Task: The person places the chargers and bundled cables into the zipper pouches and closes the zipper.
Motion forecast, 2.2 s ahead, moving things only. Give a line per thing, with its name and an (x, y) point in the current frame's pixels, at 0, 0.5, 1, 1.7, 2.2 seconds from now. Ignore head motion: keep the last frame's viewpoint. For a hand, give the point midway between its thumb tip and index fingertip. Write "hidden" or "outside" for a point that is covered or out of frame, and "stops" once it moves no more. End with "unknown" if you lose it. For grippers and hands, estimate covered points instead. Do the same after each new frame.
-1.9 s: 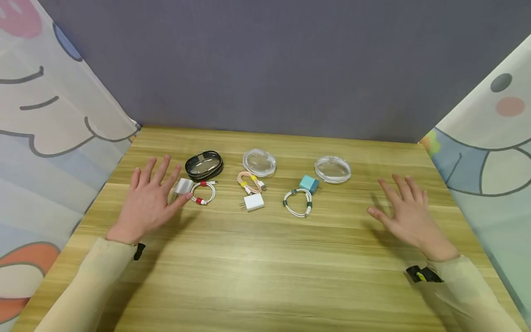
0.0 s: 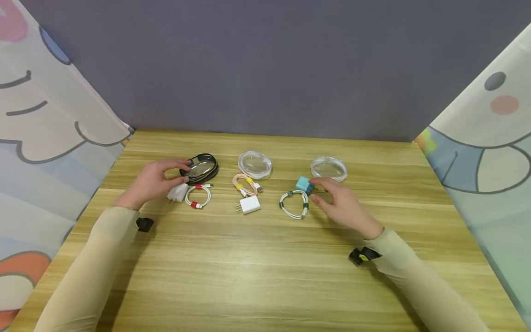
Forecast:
right hand: (311, 191) (283, 188) (259, 185) (235, 184) (218, 184)

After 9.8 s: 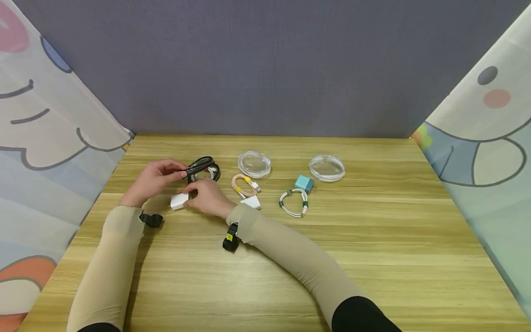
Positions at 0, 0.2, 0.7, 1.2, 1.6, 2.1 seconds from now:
white charger plug: (179, 201) (185, 199) (196, 188) (201, 181) stops
right hand: (176, 201) (181, 196) (193, 184) (199, 178) (202, 176) (206, 177)

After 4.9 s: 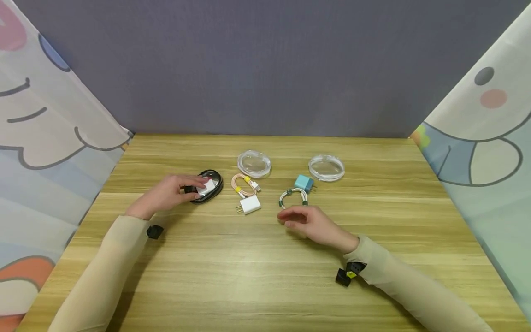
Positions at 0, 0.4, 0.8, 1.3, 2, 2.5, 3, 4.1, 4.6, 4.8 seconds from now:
black zipper pouch with clear lid: (206, 186) (207, 203) (212, 218) (227, 223) (254, 225) (271, 227) (273, 227) (271, 228) (272, 221) (273, 219)
coiled white cable with red ties: hidden (212, 199) (217, 215) (233, 220) (261, 223) (277, 225) (279, 227) (277, 227) (281, 221) (280, 219)
white charger plug: (206, 187) (206, 205) (210, 221) (225, 225) (252, 228) (269, 231) (271, 232) (269, 233) (270, 226) (272, 224)
left hand: (198, 194) (197, 213) (201, 228) (218, 231) (247, 234) (263, 237) (265, 238) (263, 240) (266, 240) (263, 236)
right hand: (281, 224) (286, 228) (287, 227) (287, 227) (287, 222) (284, 219) (283, 219) (285, 222) (285, 213) (285, 211)

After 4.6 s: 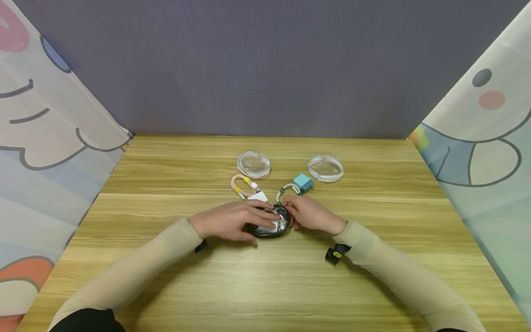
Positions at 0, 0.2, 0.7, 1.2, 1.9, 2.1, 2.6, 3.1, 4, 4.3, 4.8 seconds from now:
coiled white cable with red ties: (280, 221) (279, 219) (278, 219) (278, 219) hidden hidden hidden hidden hidden hidden (272, 230)
white charger plug: (269, 226) (271, 224) (271, 223) (272, 223) (273, 223) (273, 222) stops
right hand: (284, 214) (284, 211) (289, 214) (292, 219) (295, 231) (295, 234) (296, 222) (292, 215) (295, 227) (291, 236) (292, 226)

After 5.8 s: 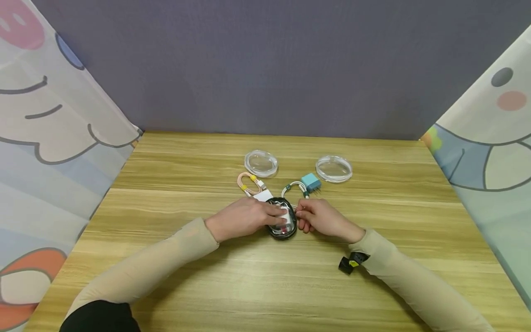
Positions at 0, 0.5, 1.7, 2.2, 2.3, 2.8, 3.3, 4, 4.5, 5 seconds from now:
coiled white cable with red ties: (284, 227) (284, 227) (290, 227) (290, 225) (290, 225) (291, 224) (292, 221) stops
right hand: (299, 220) (302, 229) (299, 216) (301, 217) (302, 217) (309, 225) (310, 227) (305, 215) (308, 218) (311, 229)

